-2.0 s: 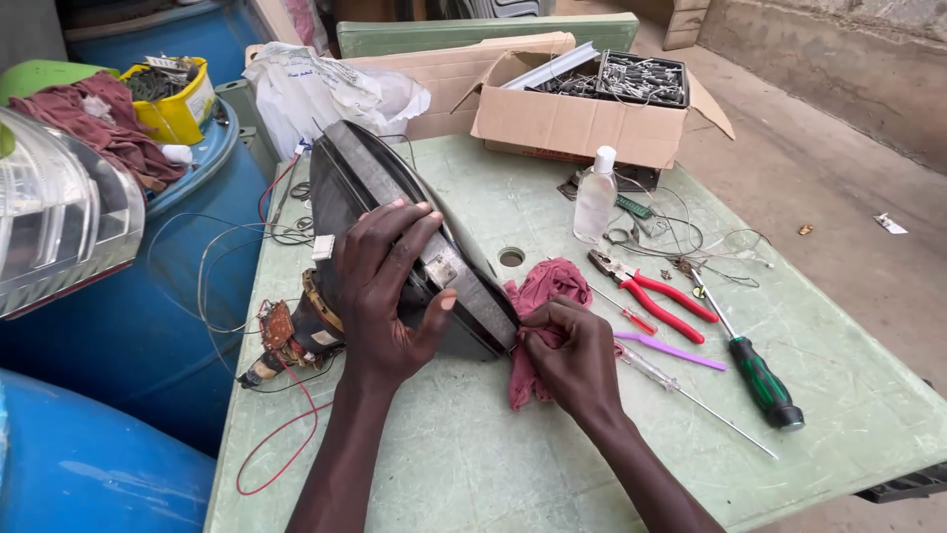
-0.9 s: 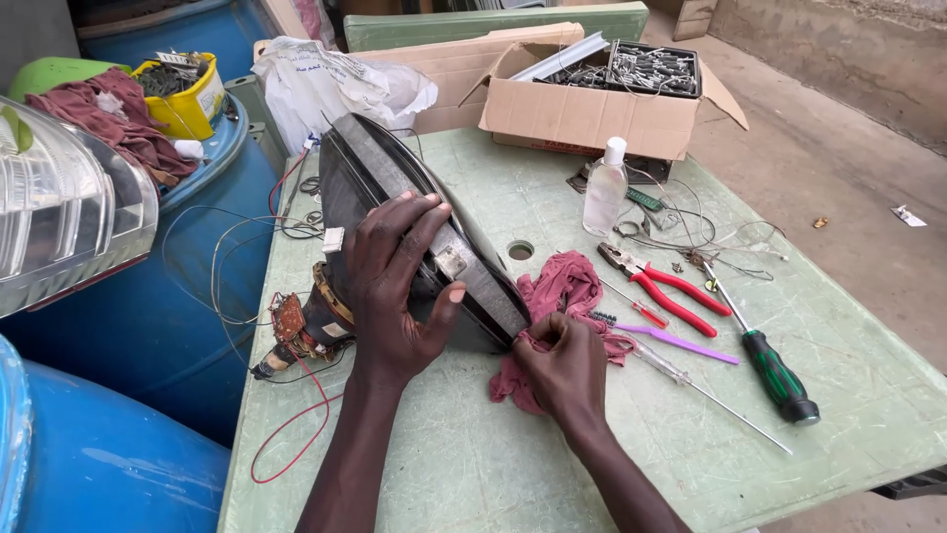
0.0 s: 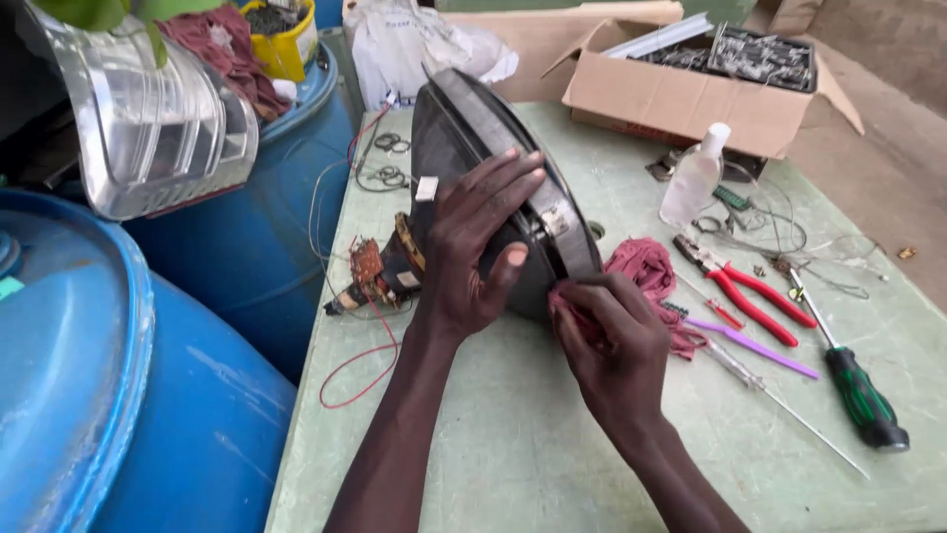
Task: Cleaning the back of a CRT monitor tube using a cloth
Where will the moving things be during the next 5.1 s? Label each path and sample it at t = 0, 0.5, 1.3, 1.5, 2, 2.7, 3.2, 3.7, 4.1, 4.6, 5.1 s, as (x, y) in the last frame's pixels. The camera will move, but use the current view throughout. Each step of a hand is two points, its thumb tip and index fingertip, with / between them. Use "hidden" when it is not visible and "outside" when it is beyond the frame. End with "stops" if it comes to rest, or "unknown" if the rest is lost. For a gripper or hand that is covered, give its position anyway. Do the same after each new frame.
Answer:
black CRT monitor tube: (482, 204) (477, 199) (474, 201) (469, 199) (479, 202) (503, 195) (500, 189) (508, 184) (515, 176) (531, 166) (545, 155)
maroon cleaning cloth: (636, 284) (624, 292) (597, 290) (545, 315) (604, 302) (644, 292) (646, 273) (595, 261) (613, 261) (661, 263) (641, 263)
left hand: (528, 257)/(547, 169) (518, 250)/(547, 166) (512, 248)/(547, 168) (513, 247)/(544, 168) (516, 252)/(549, 170) (519, 252)/(549, 170) (517, 245)/(549, 175) (528, 243)/(549, 173) (537, 235)/(549, 171) (545, 233)/(549, 170) (553, 235)/(553, 172)
right hand: (556, 300)/(555, 299) (547, 300)/(540, 302) (550, 268)/(539, 270) (568, 277)/(553, 275) (561, 296)/(558, 257) (567, 313)/(559, 272) (567, 308)/(578, 255) (572, 247)/(555, 212) (584, 261)/(555, 216) (618, 282)/(599, 224) (558, 280)/(533, 209)

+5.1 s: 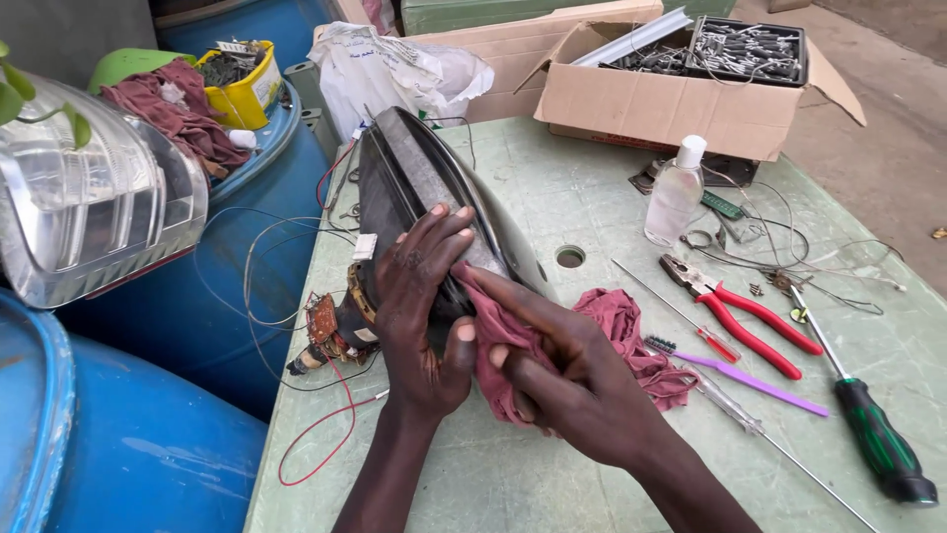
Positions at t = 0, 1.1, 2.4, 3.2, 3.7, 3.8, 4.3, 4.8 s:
black CRT monitor tube: (429, 243) (451, 249) (463, 249) (425, 265) (437, 263) stops
maroon cleaning cloth: (570, 343) (595, 382) (583, 382) (675, 347) (695, 341) stops
left hand: (463, 321)/(474, 237) (455, 324)/(473, 244) (463, 319)/(472, 241) (457, 312)/(468, 238) outside outside (222, 372)/(352, 311) (392, 66)/(357, 94)
right hand: (493, 354)/(464, 274) (570, 405)/(551, 317) (530, 415)/(571, 354) (727, 345)/(713, 273) (779, 370)/(768, 322) (765, 379)/(750, 325) (761, 408)/(733, 369) (606, 340)/(509, 373)

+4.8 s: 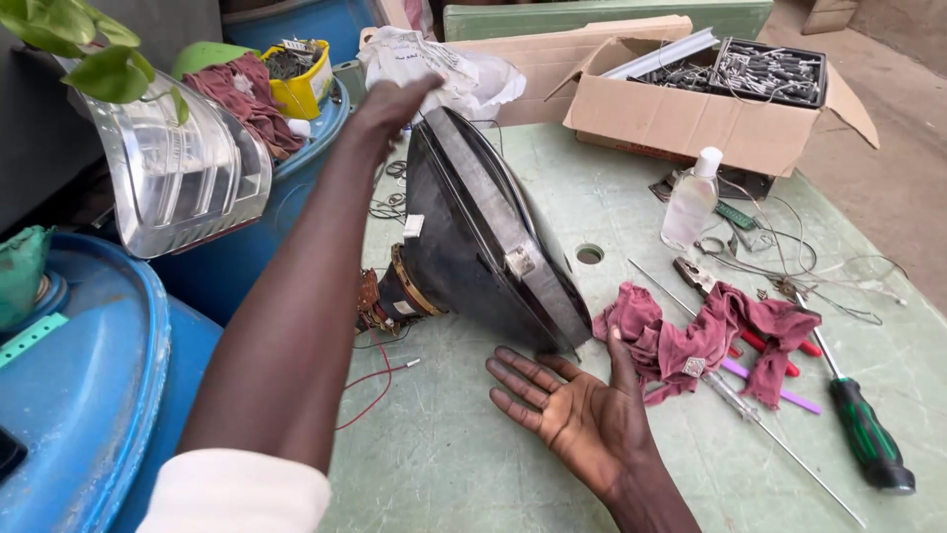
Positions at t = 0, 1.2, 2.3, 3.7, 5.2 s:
black CRT monitor tube: (482, 243) (470, 225) (471, 257) (461, 261) (461, 287)
left hand: (438, 75)/(403, 97) (387, 67)/(371, 80) (323, 301)/(349, 279) (336, 310)/(330, 280) (370, 344)/(343, 308)
right hand: (612, 327)/(523, 353) (592, 295)/(557, 278) (569, 296)/(574, 250) (558, 255)/(555, 210) (568, 296)/(563, 251)

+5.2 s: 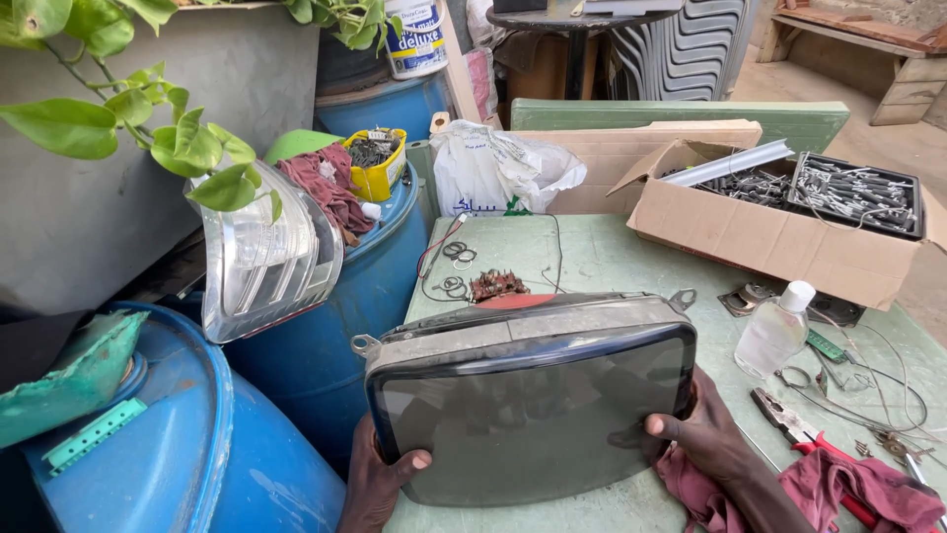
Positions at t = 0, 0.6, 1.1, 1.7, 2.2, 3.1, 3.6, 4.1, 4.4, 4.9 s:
black CRT monitor tube: (530, 392) (538, 397) (540, 416) (521, 440) (512, 432) (528, 443) (528, 450) (521, 449) (528, 446) (525, 441)
maroon cleaning cloth: (806, 486) (806, 486) (806, 486) (769, 509) (837, 476) (735, 481) (750, 488) (656, 511) (670, 520) outside
left hand: (428, 442)/(400, 391) (371, 453)/(393, 350) (348, 388)/(408, 362) (345, 414)/(404, 377) (344, 390)/(406, 361) (346, 403)/(413, 370) (349, 412)/(413, 376) (350, 397)/(416, 370) (348, 396)/(413, 366) (347, 394)/(410, 363)
right hand: (648, 420)/(637, 359) (665, 447)/(673, 385) (696, 463)/(705, 358) (881, 487)/(878, 484) outside (752, 353)/(775, 368) (795, 341)/(799, 321) (703, 407)/(675, 383) (676, 423)/(681, 407) (656, 406)/(646, 393)

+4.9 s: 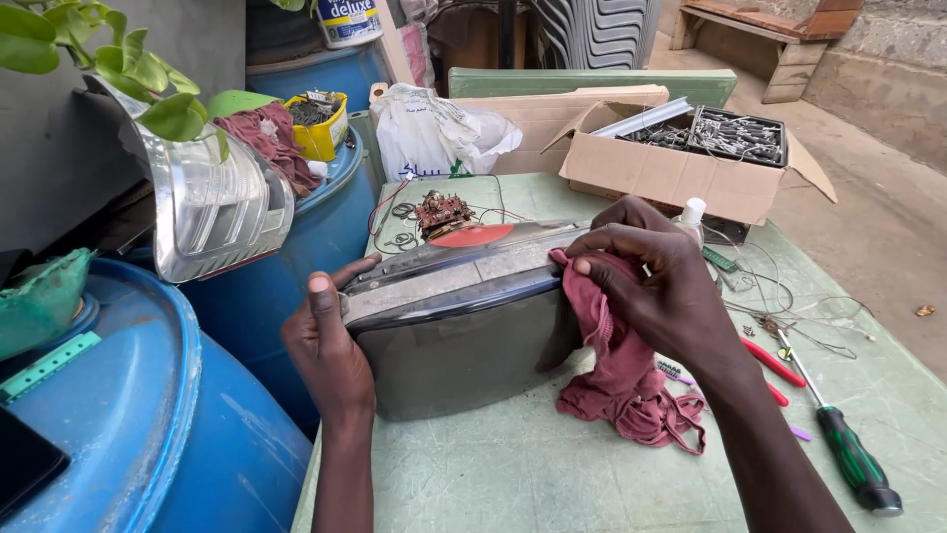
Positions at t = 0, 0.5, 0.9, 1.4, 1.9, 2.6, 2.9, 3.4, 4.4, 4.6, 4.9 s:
maroon cleaning cloth: (618, 355) (593, 384) (581, 401) (539, 412) (540, 411) (612, 416) (617, 412) (558, 408) (495, 446) (457, 452) (474, 447)
right hand: (578, 261)/(570, 254) (568, 279)/(551, 262) (554, 277)/(545, 275) (539, 287)/(526, 278) (528, 289)/(512, 282) (575, 264)/(569, 263) (588, 260)/(584, 258) (494, 283)/(487, 280) (398, 324)/(378, 322) (387, 328)/(373, 326) (419, 295)/(414, 297)

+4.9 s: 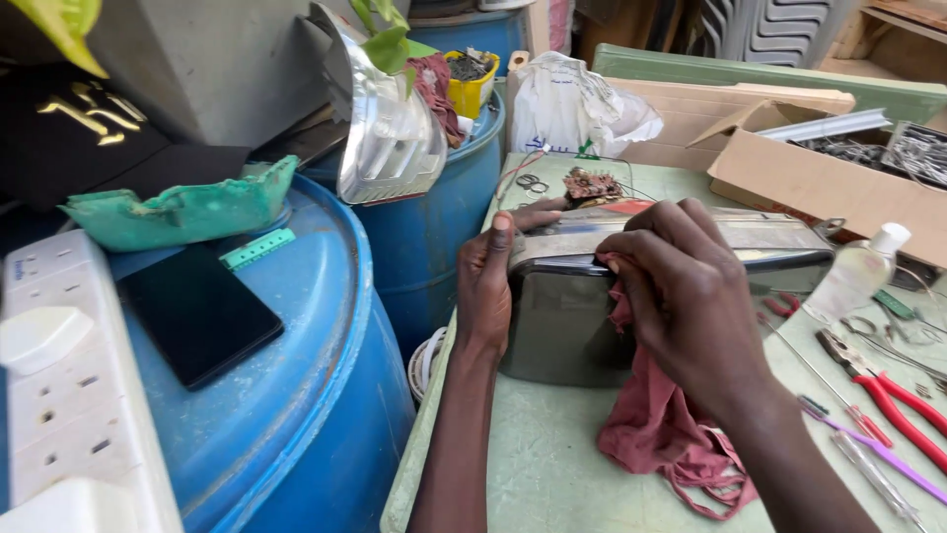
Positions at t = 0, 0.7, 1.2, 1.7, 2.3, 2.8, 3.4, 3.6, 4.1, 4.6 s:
black CRT monitor tube: (651, 287) (633, 281) (632, 287) (618, 291) (610, 278) (618, 274) (646, 296) (663, 299) (673, 308) (666, 303)
maroon cleaning cloth: (654, 412) (565, 428) (557, 431) (537, 433) (565, 376) (541, 421) (734, 406) (748, 418) (802, 479) (792, 529)
left hand: (506, 215)/(563, 220) (448, 218)/(548, 216) (431, 233)/(542, 218) (423, 228)/(534, 222) (471, 207)/(535, 199) (501, 201)/(532, 195) (515, 250)/(553, 252) (523, 268)/(552, 244) (531, 269)/(553, 245) (524, 267)/(542, 246)
right hand: (612, 251)/(602, 254) (503, 286)/(487, 275) (505, 313)/(496, 303) (525, 342)/(495, 321) (517, 238)/(517, 238) (505, 327)/(494, 306) (767, 259)/(779, 251) (757, 284)/(765, 263) outside/(911, 400) (837, 472)/(830, 495)

